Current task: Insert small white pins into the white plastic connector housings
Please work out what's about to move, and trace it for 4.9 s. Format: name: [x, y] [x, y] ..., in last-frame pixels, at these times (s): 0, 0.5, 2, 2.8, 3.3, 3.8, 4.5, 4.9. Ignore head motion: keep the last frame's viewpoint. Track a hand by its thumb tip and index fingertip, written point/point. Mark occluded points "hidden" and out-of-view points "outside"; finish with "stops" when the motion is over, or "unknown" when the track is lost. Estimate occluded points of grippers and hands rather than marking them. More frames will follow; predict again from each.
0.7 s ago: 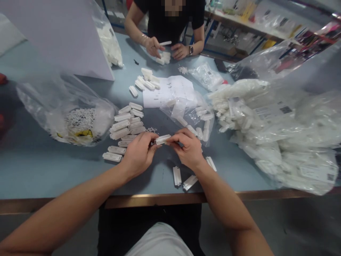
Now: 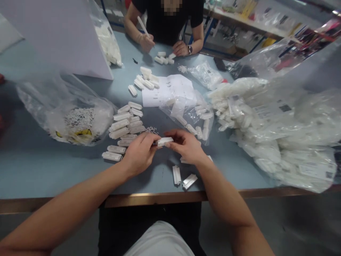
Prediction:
white plastic connector housing: [165, 142] [164, 141] [157, 131] [161, 137] [162, 138] [164, 140] stops
left hand: [156, 144]/[159, 142] [158, 143]/[158, 139] [152, 135]/[149, 131] [157, 141]/[155, 138] [155, 142]/[157, 138] [156, 143]/[159, 142] stops
right hand: [165, 144]/[164, 135] [164, 142]/[164, 135] [174, 133]/[169, 131] [170, 138]/[164, 140] [168, 138]/[164, 142] [163, 144]/[164, 136] stops

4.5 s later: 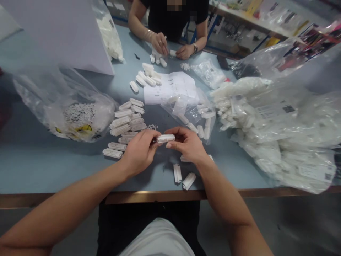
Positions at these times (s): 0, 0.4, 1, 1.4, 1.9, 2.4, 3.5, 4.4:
white plastic connector housing: [166, 138] [167, 140] [153, 123] [156, 127] [161, 132] [161, 133] [158, 129] [157, 128]
left hand: [158, 141]/[159, 138] [159, 141]/[161, 139] [150, 129]/[145, 124] [153, 132]/[149, 127] [159, 136]/[154, 133] [156, 138]/[154, 133] [154, 134]/[151, 129] [154, 134]/[150, 129]
right hand: [164, 145]/[165, 135] [164, 143]/[165, 136] [164, 138]/[164, 137] [165, 135]/[163, 136] [173, 130]/[170, 131] [172, 132]/[168, 133] [166, 132]/[164, 128] [177, 130]/[172, 130]

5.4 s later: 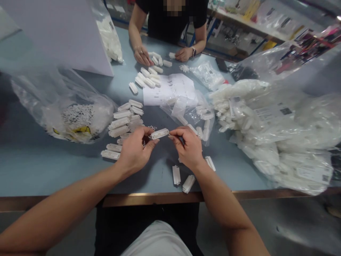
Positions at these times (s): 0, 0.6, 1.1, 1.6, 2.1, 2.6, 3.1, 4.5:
white plastic connector housing: [159, 134] [160, 135] [160, 135] [161, 136] [161, 136] [164, 138] [153, 126] [162, 136]
left hand: [156, 139]/[152, 134] [157, 140]/[153, 136] [156, 141]/[154, 136] [157, 141]/[154, 136] [155, 141]/[154, 137] [157, 142]/[157, 138] [149, 130]/[144, 125] [160, 141]/[155, 137]
right hand: [172, 134]/[169, 134] [172, 137]/[165, 136] [171, 137]/[165, 136] [172, 137]/[167, 137] [170, 137]/[167, 139] [166, 139]/[166, 131] [159, 139]/[157, 137] [168, 138]/[163, 137]

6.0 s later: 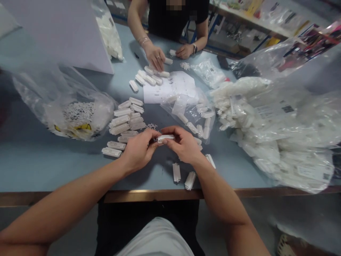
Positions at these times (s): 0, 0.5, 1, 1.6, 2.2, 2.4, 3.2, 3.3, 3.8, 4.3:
white plastic connector housing: [166, 138] [152, 123] [156, 126] [160, 132] [161, 135] [162, 135] [162, 135] [162, 135] [165, 140] [166, 139]
left hand: [159, 141]/[159, 137] [149, 127]/[144, 122] [152, 131]/[148, 125] [157, 137]/[153, 132] [159, 139]/[155, 135] [158, 140]/[156, 135] [159, 140]/[156, 135] [159, 140]/[156, 135] [159, 142]/[160, 139] [161, 141]/[159, 137]
right hand: [162, 139]/[161, 132] [164, 132]/[159, 130] [165, 134]/[164, 135] [172, 134]/[166, 133] [169, 137]/[162, 136] [166, 137]/[160, 138] [166, 140]/[159, 138] [166, 140]/[159, 138] [162, 142]/[160, 130] [160, 140]/[161, 131]

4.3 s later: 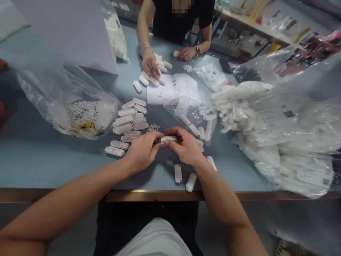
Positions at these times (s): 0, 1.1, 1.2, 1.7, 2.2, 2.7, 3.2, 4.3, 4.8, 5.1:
white plastic connector housing: [168, 139] [158, 125] [158, 126] [163, 132] [165, 136] [169, 139] [168, 136] [167, 137] [163, 134] [168, 144]
left hand: [163, 141]/[162, 138] [154, 130]/[150, 124] [155, 130]/[150, 125] [160, 138]/[156, 133] [159, 142]/[159, 137] [160, 143]/[163, 139] [164, 140]/[162, 134] [167, 141]/[160, 137] [163, 136]/[159, 133] [167, 146]/[166, 142]
right hand: [163, 140]/[164, 131] [160, 140]/[160, 141] [165, 139]/[161, 140] [173, 134]/[168, 134] [168, 138]/[162, 140] [163, 142]/[165, 134] [166, 140]/[166, 132] [165, 139]/[165, 135] [180, 129]/[179, 128] [183, 133]/[179, 135]

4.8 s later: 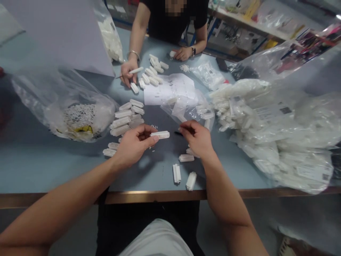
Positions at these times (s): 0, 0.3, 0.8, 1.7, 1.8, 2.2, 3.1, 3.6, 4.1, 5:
white plastic connector housing: [160, 135] [166, 145] [166, 149] [164, 149] stops
black tweezers: [178, 133] [178, 133] [188, 130] [178, 140] stops
left hand: [160, 136]/[157, 134] [165, 147]/[164, 142] [163, 152]/[161, 145] [162, 151]/[159, 147] stops
right hand: [178, 129]/[176, 128] [181, 133]/[177, 135] [182, 129]/[180, 126] [169, 143]/[169, 146] stops

